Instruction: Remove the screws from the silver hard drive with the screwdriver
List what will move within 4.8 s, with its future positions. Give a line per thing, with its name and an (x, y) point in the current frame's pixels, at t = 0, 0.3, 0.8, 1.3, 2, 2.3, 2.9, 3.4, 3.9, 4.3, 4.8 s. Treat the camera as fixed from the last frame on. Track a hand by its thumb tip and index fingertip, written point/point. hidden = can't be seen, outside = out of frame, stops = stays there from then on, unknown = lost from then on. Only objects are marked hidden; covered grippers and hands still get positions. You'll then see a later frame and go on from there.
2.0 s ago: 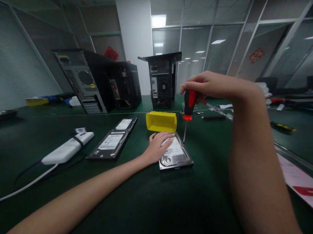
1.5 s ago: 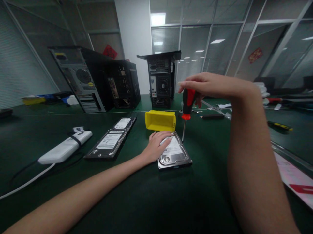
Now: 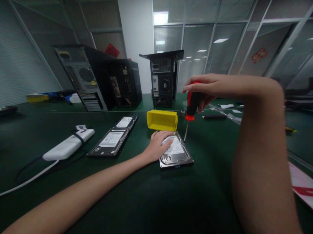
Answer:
left hand: (172, 139)/(175, 135) (175, 144)/(178, 135) (176, 146)/(181, 139) (178, 147)/(184, 143) (178, 147)/(184, 146) (178, 147)/(184, 146) (182, 151)/(188, 145) (184, 153)/(189, 145) (184, 153)/(189, 145) (181, 148)/(185, 143) (180, 147)/(183, 143)
right hand: (184, 94)/(181, 94) (183, 93)/(185, 97) (184, 96)/(185, 96) (182, 93)/(184, 94) (177, 95)/(179, 97) (180, 92)/(185, 94) (178, 94)/(178, 95) (178, 94)/(178, 95) (178, 95)/(177, 95) (180, 93)/(180, 93) (181, 93)/(182, 94)

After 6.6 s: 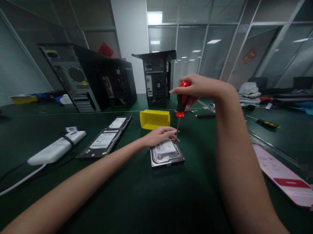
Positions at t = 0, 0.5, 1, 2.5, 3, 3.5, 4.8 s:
red and black screwdriver: (181, 110) (181, 111) (185, 112) (189, 85) hidden hidden (211, 77)
left hand: (176, 133)/(179, 133) (139, 135)/(141, 133) (142, 133)/(144, 130) (144, 130)/(144, 132) (144, 130)/(144, 131) (142, 130)/(142, 129) (147, 133)/(149, 133)
right hand: (170, 95)/(177, 93) (168, 92)/(182, 96) (180, 100)/(185, 96) (192, 53)/(200, 61) unknown

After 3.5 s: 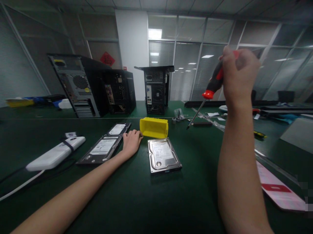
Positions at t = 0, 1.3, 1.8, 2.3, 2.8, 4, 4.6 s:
red and black screwdriver: hidden (204, 95) (198, 97) (150, 115) (152, 115) (152, 117) (152, 118)
left hand: (142, 137)/(141, 136) (147, 140)/(149, 140) stops

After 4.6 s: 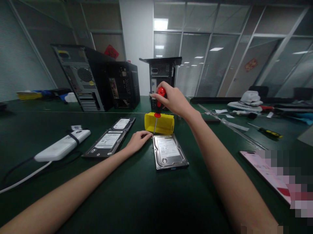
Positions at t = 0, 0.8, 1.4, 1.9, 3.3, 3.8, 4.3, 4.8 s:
right hand: (152, 95)/(157, 94) (152, 96)/(156, 94) (151, 95)/(151, 90) (155, 90)/(151, 89) (149, 89)/(151, 90) (154, 86)/(150, 88) (148, 89)/(152, 91) (151, 87)/(151, 90)

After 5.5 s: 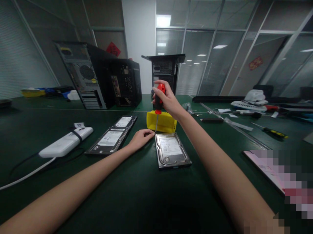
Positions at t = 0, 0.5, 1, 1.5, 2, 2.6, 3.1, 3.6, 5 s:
right hand: (153, 88)/(155, 85) (157, 85)/(158, 86) (155, 86)/(156, 84) (155, 86)/(159, 88) (152, 87)/(159, 89) (152, 88)/(159, 90) (160, 82)/(156, 87) (154, 87)/(160, 88) (160, 81)/(157, 88)

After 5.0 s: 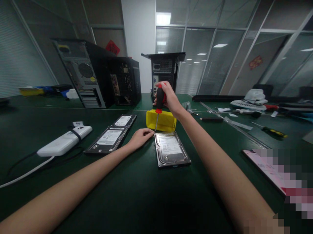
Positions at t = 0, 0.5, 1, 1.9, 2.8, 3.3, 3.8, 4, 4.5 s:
red and black screwdriver: (159, 108) (158, 108) (159, 108) (159, 108) (160, 108) (161, 107) (183, 101) (194, 112) (188, 109)
right hand: (159, 79)/(156, 86) (153, 86)/(159, 89) (150, 90)/(158, 92) (151, 89)/(158, 90) (151, 90)/(161, 91) (155, 92)/(161, 92) (182, 82)/(183, 85) (189, 94)/(190, 95) (183, 93)/(186, 95)

